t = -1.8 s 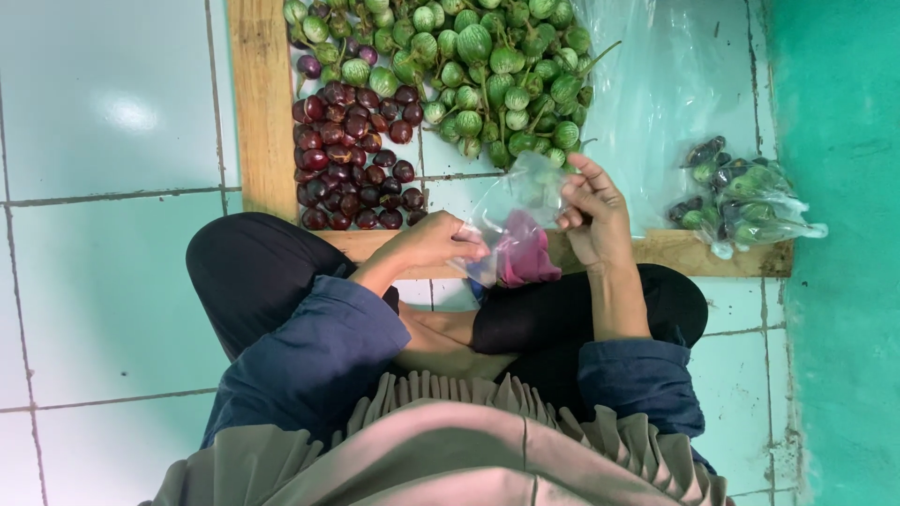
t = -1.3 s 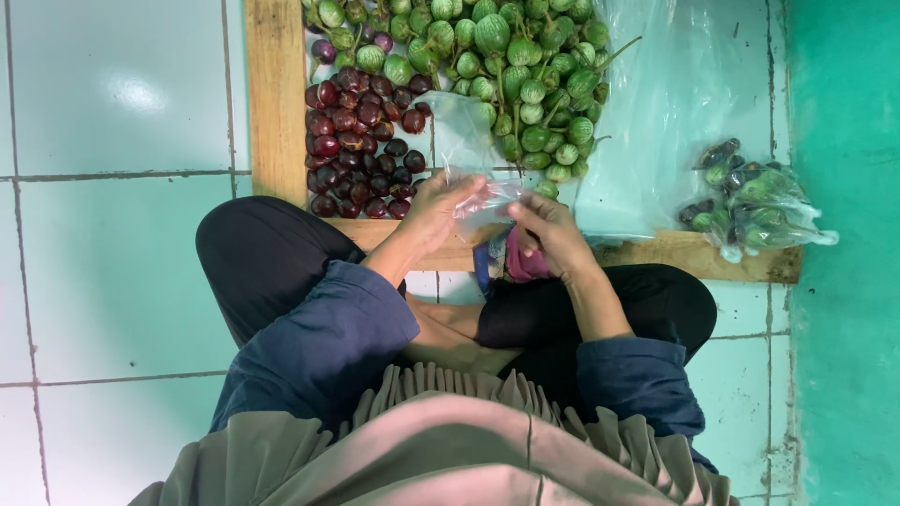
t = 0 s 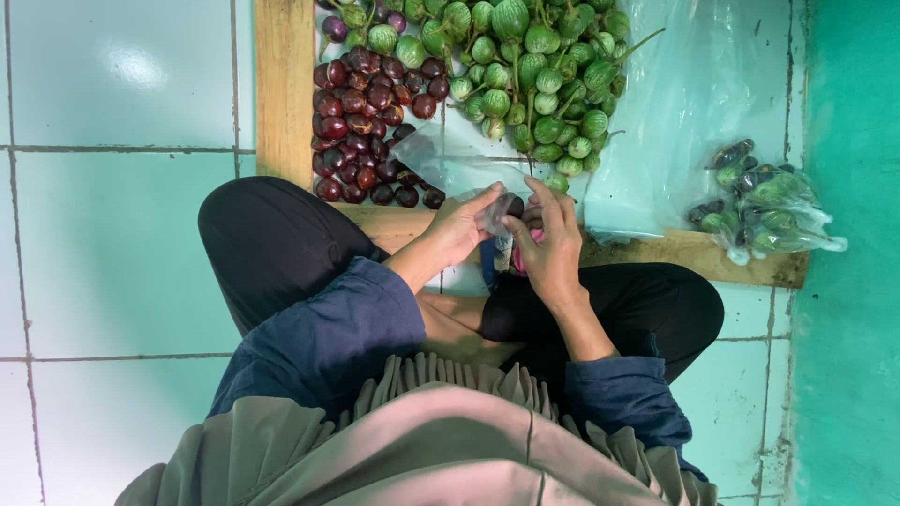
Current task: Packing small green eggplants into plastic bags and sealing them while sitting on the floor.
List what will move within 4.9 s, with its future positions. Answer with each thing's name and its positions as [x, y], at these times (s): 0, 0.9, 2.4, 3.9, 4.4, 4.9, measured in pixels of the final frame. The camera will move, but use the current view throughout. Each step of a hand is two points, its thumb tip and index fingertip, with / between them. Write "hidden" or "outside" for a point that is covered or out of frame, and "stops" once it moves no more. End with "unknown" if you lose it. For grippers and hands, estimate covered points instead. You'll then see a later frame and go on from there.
clear plastic bag: [457, 171] [504, 149] [535, 83] [535, 83] [548, 66] [532, 94]
pink and blue cloth: [506, 259] [506, 259] [484, 222] [518, 248] stops
small dark purple eggplant: [508, 208] [545, 183] [479, 152] stops
small dark purple eggplant: hidden hidden hidden [495, 200] [550, 192] [544, 191]
left hand: [501, 183]/[502, 191] [440, 125]/[446, 138] [492, 216]/[493, 206] [497, 207]/[500, 189] [549, 97]/[564, 68] [541, 41]/[551, 41]
right hand: [510, 216]/[534, 177] [546, 154]/[548, 148] [487, 227]/[488, 193] [522, 225]/[545, 203] [569, 186]/[561, 176] [563, 190]/[558, 178]

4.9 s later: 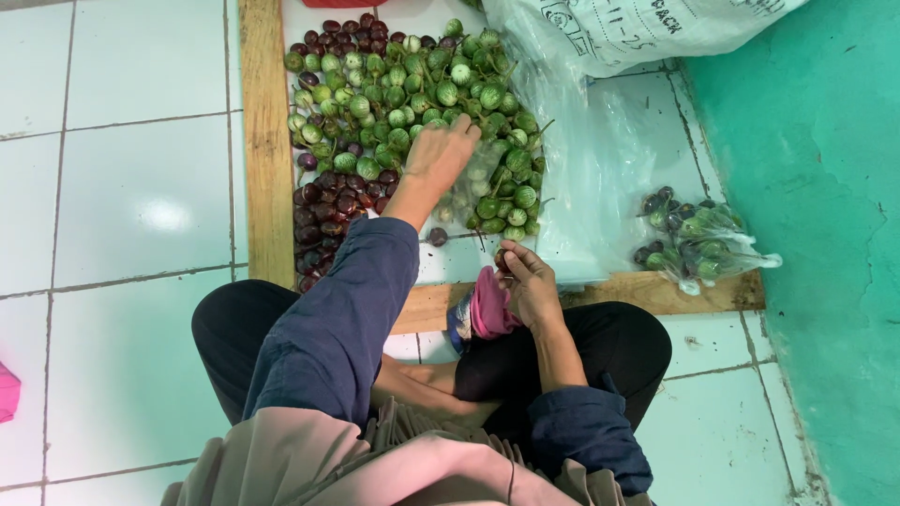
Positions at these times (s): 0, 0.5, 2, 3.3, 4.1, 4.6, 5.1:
clear plastic bag: [470, 183] [461, 199] [437, 216] [417, 168] stops
pink and blue cloth: [484, 306] [484, 306] [484, 306] [484, 306] [484, 306] [459, 303] [451, 297]
small dark purple eggplant: [503, 259] [511, 237] [461, 176] [395, 216] stops
small green eggplant: hidden hidden hidden hidden [447, 245] [430, 235] [445, 279]
left hand: [462, 144]/[469, 143] [466, 181]/[454, 179] [433, 191]/[434, 198] [432, 265]/[438, 256] [440, 248]/[441, 252] [441, 251]/[430, 227] [446, 294]/[446, 275]
right hand: [507, 254]/[503, 245] [510, 244]/[512, 223] [445, 194]/[428, 147] [476, 248]/[487, 246] [454, 273]/[457, 277] [447, 305]/[470, 275] [455, 286]/[457, 278]

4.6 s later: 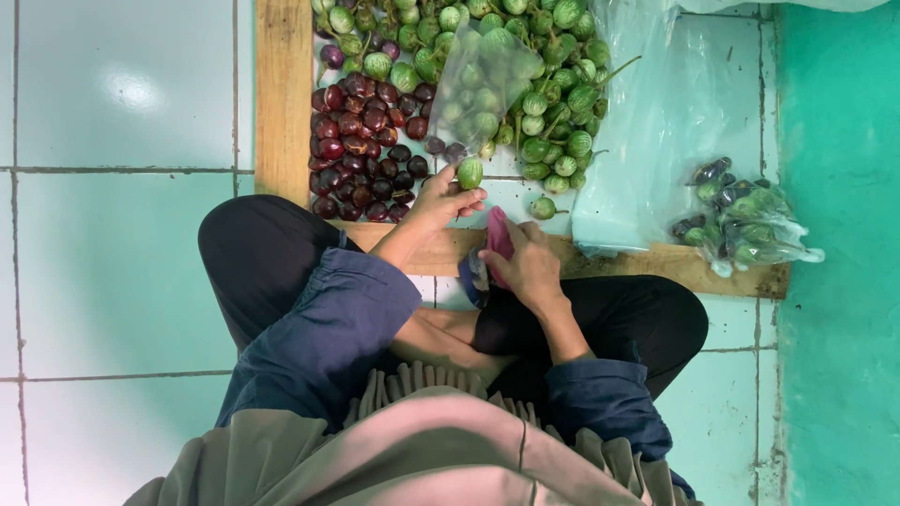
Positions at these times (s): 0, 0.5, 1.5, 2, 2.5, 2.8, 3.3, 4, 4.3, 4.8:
small green eggplant: [470, 173] [470, 222] [498, 221] [490, 220] [480, 238] [486, 244] [462, 191] [504, 18] [488, 29] [463, 89]
left hand: [480, 193]/[469, 163] [470, 238]/[471, 217] [489, 230]/[488, 204] [484, 221]/[488, 207] [486, 242]/[479, 196] [496, 253]/[489, 193] [473, 205]/[471, 136] [468, 44]/[480, 21] [457, 47]/[468, 24] [448, 46]/[458, 33]
right hand: [479, 254]/[505, 224] [494, 236]/[497, 228] [494, 233]/[501, 211] [501, 225]/[502, 207] [493, 231]/[492, 216] [504, 225]/[505, 221] [503, 184]/[491, 181] [554, 11]/[537, 8] [513, 12]/[504, 12] [556, 29]/[546, 30]

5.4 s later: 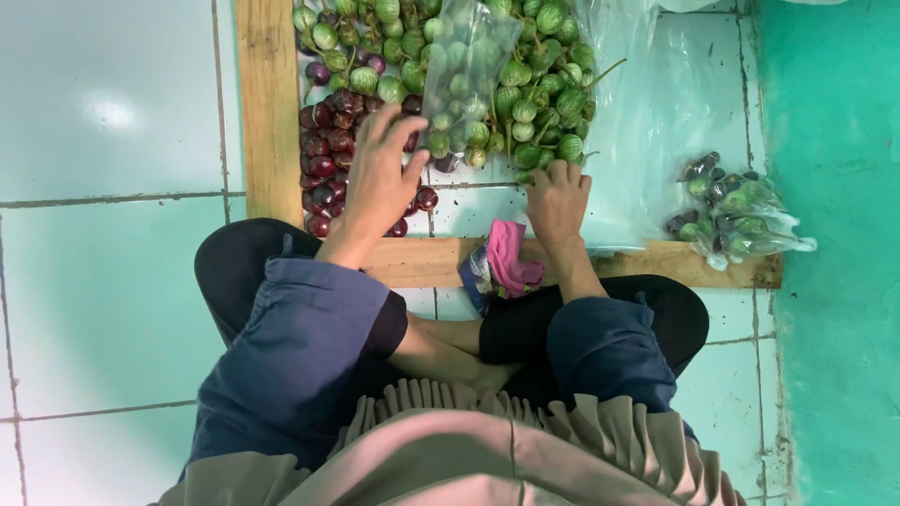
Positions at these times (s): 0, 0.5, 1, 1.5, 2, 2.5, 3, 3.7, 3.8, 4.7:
pink and blue cloth: [503, 261] [503, 261] [503, 261] [489, 267] [467, 266] [483, 273] [485, 267] [482, 282] [482, 280] [516, 268]
small green eggplant: hidden hidden [510, 188] [444, 196] [456, 223] [468, 249] [483, 243] [466, 259] [469, 261] [472, 182]
left hand: [420, 152]/[423, 124] [447, 224]/[452, 210] [463, 214]/[455, 189] [445, 203]/[439, 185] [461, 250]/[460, 246] [466, 247]/[461, 241] [484, 231]/[486, 245] [479, 268]/[464, 266] [479, 274]/[472, 262] [486, 196]/[482, 178]
right hand: [531, 186]/[538, 180] [521, 178]/[515, 176] [511, 192]/[519, 177] [488, 242]/[509, 209] [460, 260]/[453, 234] [487, 244]/[480, 224] [477, 250]/[486, 224] [482, 250]/[481, 232] [480, 247]/[482, 249] [511, 170]/[505, 163]

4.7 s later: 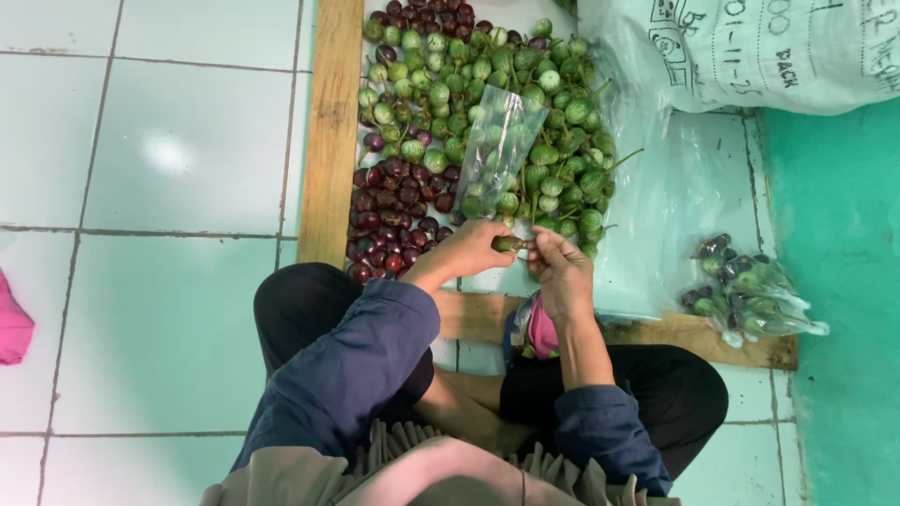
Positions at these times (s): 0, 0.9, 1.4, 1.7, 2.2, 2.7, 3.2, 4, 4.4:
clear plastic bag: [496, 152] [505, 166] [499, 202] [497, 212] [493, 222] [494, 212] [503, 210] [498, 204] [511, 161]
small green eggplant: [503, 243] [570, 255] [572, 207] [543, 203] [523, 216] [531, 209] [545, 207] [518, 197] [515, 197]
left hand: [516, 257]/[512, 240] [494, 119]/[508, 112] [505, 183]/[496, 190] [496, 195]/[492, 193] [489, 202]/[488, 200] [493, 202]/[494, 194] [500, 195]/[490, 197] [491, 200]/[477, 207] [490, 192]/[483, 192]
right hand: [540, 236]/[535, 229] [612, 248]/[605, 250] [623, 196]/[614, 198] [595, 190]/[587, 189] [566, 199]/[559, 200] [569, 193]/[562, 193] [588, 191]/[581, 191] [551, 174]/[546, 178] [542, 173]/[537, 180]

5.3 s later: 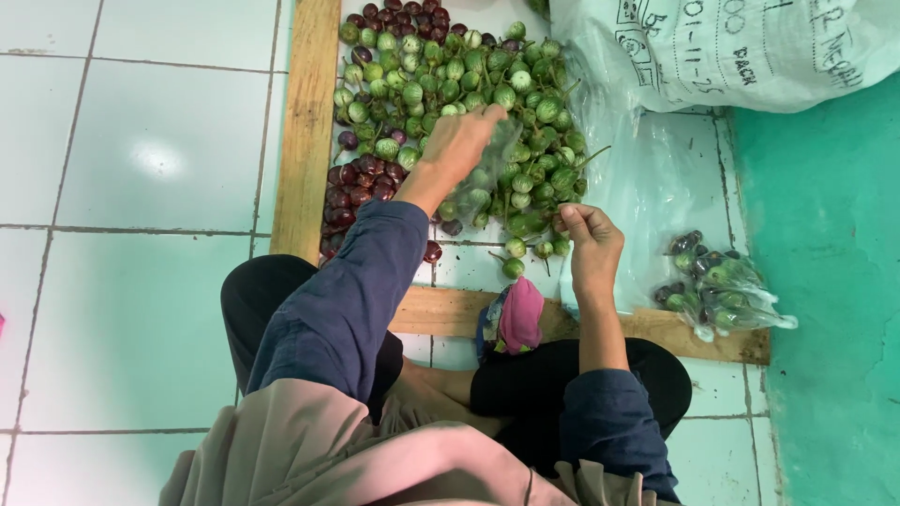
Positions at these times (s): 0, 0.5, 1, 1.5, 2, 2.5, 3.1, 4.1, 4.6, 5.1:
clear plastic bag: [481, 171] [478, 178] [458, 198] [488, 191] [552, 235] [526, 222] [522, 214] [512, 231] [506, 247] [474, 277]
small dark purple eggplant: [451, 226] [450, 226] [443, 228] [452, 229] [483, 304] [493, 311] [478, 298] [489, 309] [472, 319] hidden
small dark purple eggplant: hidden hidden hidden hidden [457, 286] hidden hidden [465, 304] [450, 312] hidden
small green eggplant: [449, 209] [447, 209] [456, 228] [467, 251] [482, 281] [487, 286] [483, 266] [476, 280] [463, 298] hidden
small green eggplant: [523, 225] [520, 156] [475, 176] [489, 203] [502, 227] [514, 249] [517, 240] [493, 293] [482, 300] hidden
left hand: [482, 136]/[497, 119] [477, 153]/[478, 155] [466, 154]/[472, 163] [494, 193]/[488, 203] [514, 254]/[509, 184] [483, 302]/[482, 261] [490, 293]/[486, 280] [488, 293]/[488, 278] [481, 280]/[484, 284] [487, 301]/[484, 299]
right hand: [566, 207]/[561, 208] [559, 137]/[549, 139] [488, 135]/[481, 132] [477, 228]/[495, 184] [491, 259]/[491, 246] [516, 260]/[512, 246] [508, 257]/[496, 258] [518, 263]/[510, 264] [496, 269]/[494, 261] [469, 281]/[477, 284]

